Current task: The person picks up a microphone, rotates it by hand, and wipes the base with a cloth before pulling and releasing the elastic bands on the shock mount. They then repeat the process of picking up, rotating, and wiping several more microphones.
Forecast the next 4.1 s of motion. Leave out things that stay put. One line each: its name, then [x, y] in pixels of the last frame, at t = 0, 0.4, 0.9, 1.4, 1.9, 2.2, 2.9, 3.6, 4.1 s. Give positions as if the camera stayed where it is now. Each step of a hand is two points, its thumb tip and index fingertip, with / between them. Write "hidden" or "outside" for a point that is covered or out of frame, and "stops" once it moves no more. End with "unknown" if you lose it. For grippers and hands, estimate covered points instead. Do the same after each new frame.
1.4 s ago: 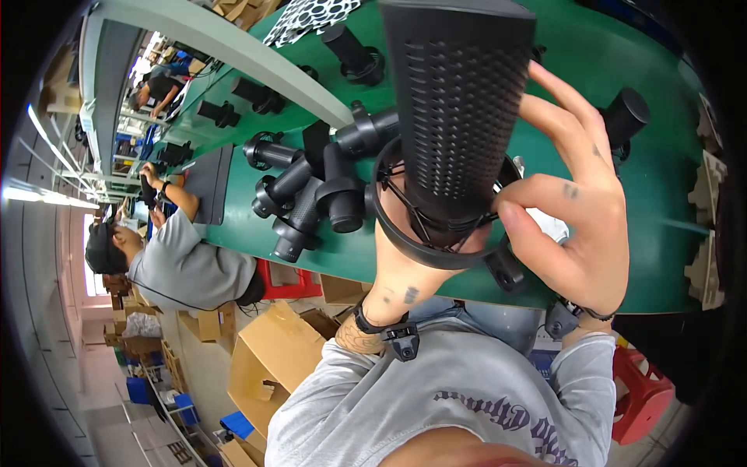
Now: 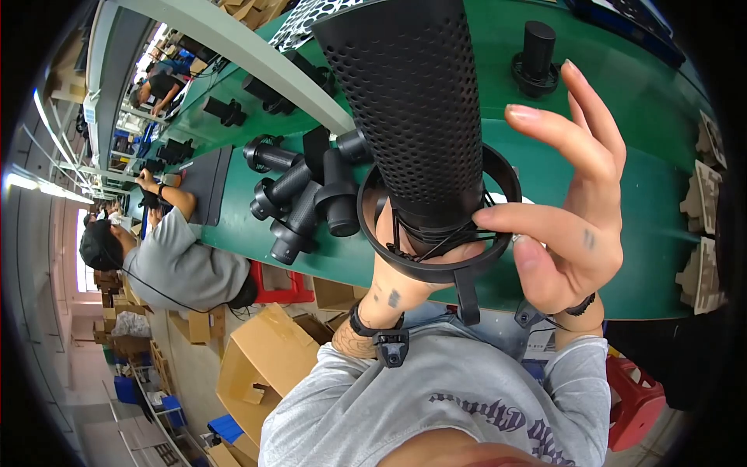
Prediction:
black microphone with shock mount: [423, 152] [542, 199] [527, 189] [503, 174] [493, 178] [496, 183] [506, 196] [519, 190] [558, 171]
left hand: [483, 250]/[449, 181] [513, 305]/[512, 293] [469, 256]/[518, 236] [465, 200]/[502, 198] [456, 188]/[478, 185] [452, 192]/[479, 187] [433, 242]/[479, 219] [454, 272]/[468, 237] [521, 276]/[501, 175]
right hand: [514, 240]/[500, 211] [593, 97]/[541, 56] [550, 68]/[515, 73] [515, 74]/[491, 91] [506, 82]/[496, 91] [514, 83]/[501, 90] [525, 81]/[495, 97] [566, 76]/[512, 84] [651, 105]/[585, 54]

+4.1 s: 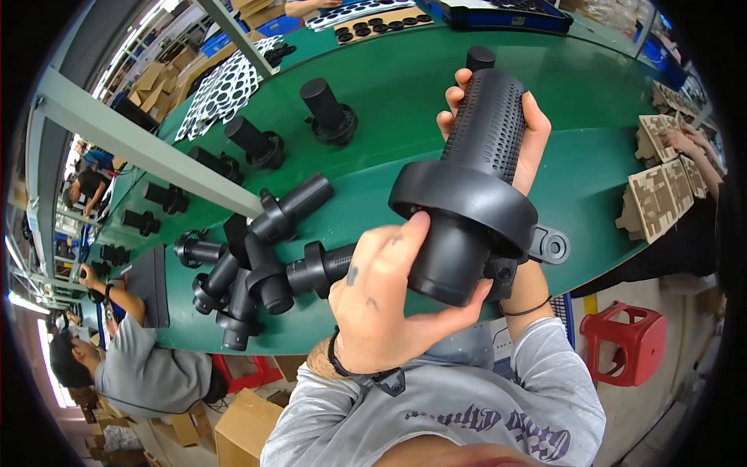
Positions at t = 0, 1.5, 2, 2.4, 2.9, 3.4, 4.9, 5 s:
black microphone with shock mount: [469, 187] [485, 227] [501, 241] [543, 168] [530, 171] [530, 171] hidden hidden
black microphone with shock mount: [480, 60] [480, 60] [480, 60] [480, 60] [480, 60] [480, 60] [459, 202] [456, 203]
left hand: [468, 286]/[420, 212] [482, 310]/[506, 317] [482, 349]/[482, 351] [422, 413]/[454, 383] [209, 461]/[198, 451] [184, 420]/[198, 416] [406, 282]/[370, 221] [408, 283]/[370, 222]
right hand: [539, 92]/[469, 74] [519, 116]/[509, 133] [499, 116]/[496, 130] [607, 139]/[601, 131] [516, 68]/[515, 49] [438, 63]/[430, 30] [550, 118]/[484, 92] [550, 117]/[481, 95]

